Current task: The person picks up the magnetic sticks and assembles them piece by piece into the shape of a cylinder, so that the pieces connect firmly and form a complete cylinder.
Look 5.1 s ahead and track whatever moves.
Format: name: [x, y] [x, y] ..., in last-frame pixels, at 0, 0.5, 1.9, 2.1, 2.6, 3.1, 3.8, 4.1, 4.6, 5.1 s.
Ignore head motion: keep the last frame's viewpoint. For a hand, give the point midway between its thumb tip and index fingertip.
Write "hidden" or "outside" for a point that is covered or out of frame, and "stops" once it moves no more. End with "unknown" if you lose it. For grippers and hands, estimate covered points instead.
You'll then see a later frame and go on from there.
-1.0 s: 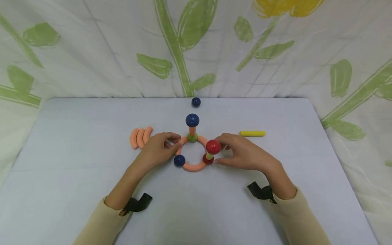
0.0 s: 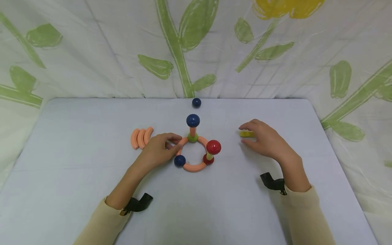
straight yellow magnetic stick: [249, 134] [249, 137] [192, 180] [184, 172] [172, 154] [174, 154] [177, 154] stops
right hand: [239, 136] [243, 138] [189, 184] [180, 177] [167, 155] [169, 155] [172, 155] [174, 155] [177, 155] [185, 177]

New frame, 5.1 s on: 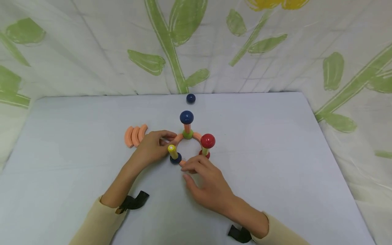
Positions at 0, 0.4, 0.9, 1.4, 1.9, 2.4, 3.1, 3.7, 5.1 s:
magnetic ring assembly with posts and balls: [190, 146] [190, 146] [188, 148] [187, 148] [187, 148] [188, 148] [186, 149] [183, 149] [182, 149]
straight yellow magnetic stick: [173, 152] [173, 152] [173, 152] [175, 154] [175, 154] [175, 155] [180, 160] [180, 159] [183, 161]
left hand: [173, 140] [173, 140] [173, 140] [173, 138] [173, 140] [174, 141] [170, 144] [164, 149] [166, 146]
right hand: [180, 174] [208, 167] [201, 155] [200, 154] [200, 153] [200, 152] [199, 146] [194, 141] [191, 138]

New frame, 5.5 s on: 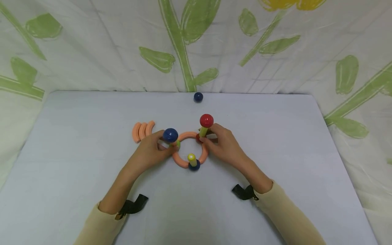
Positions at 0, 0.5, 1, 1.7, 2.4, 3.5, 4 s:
curved orange magnetic stick: [149, 129] [149, 129] [149, 129] [149, 129] [149, 129] [159, 129] [165, 114]
left hand: [173, 147] [173, 147] [173, 148] [175, 150] [159, 140] [160, 127] [167, 112]
right hand: [199, 136] [200, 137] [202, 148] stops

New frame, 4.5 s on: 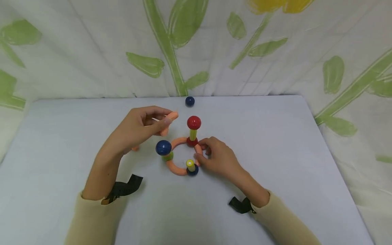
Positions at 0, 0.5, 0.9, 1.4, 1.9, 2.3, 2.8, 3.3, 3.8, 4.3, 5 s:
straight yellow magnetic stick: [190, 166] [190, 166] [190, 166] [190, 166] [190, 166] [190, 166] [192, 165] [194, 165] [193, 165] [193, 164] [199, 154]
curved orange magnetic stick: [168, 121] [173, 124] [172, 126] [174, 128] [173, 128] [174, 127] [174, 128] [174, 128] [173, 128] [173, 127] [169, 126]
left hand: [170, 118] [175, 122] [175, 123] [175, 126] [174, 125] [174, 125] [175, 125] [175, 125] [175, 126] [174, 127] [171, 125]
right hand: [195, 150] [195, 150] [195, 150] [194, 150] [196, 151] [197, 164] [188, 172] [190, 172] [187, 174] [188, 174] [193, 165]

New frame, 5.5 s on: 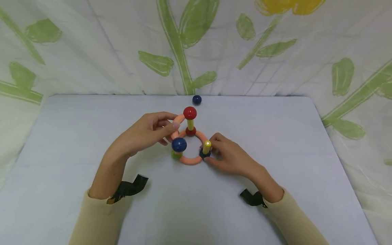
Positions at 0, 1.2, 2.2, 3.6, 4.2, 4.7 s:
magnetic ring assembly with posts and balls: [190, 144] [187, 144] [183, 146] [183, 145] [182, 145] [185, 143]
straight yellow magnetic stick: [207, 148] [200, 151] [190, 159] [182, 161] [181, 161] [183, 159]
curved orange magnetic stick: [176, 123] [176, 121] [179, 120] [183, 120] [182, 120] [186, 118]
left hand: [177, 124] [178, 121] [174, 123] [172, 133] [166, 142] [167, 141]
right hand: [202, 156] [196, 160] [191, 165] [193, 140] [190, 143] [194, 143]

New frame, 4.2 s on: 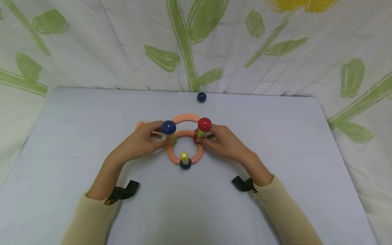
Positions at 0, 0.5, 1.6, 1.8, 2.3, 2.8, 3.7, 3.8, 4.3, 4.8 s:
magnetic ring assembly with posts and balls: [186, 142] [189, 141] [199, 138] [199, 139] [199, 139] [199, 139] [202, 141] stops
straight yellow magnetic stick: [184, 159] [186, 156] [183, 144] [182, 142] [182, 142] [183, 143] [184, 140] stops
curved orange magnetic stick: [186, 118] [191, 116] [213, 117] [214, 118] [214, 119] [216, 120] [220, 125] stops
left hand: [170, 139] [171, 138] [189, 125] [190, 124] [177, 135] [180, 136] [187, 129] [184, 131] [184, 134] [188, 118]
right hand: [194, 140] [198, 140] [209, 148] [209, 149] [210, 132] [204, 132] [209, 136] [208, 133] [201, 132] [205, 133]

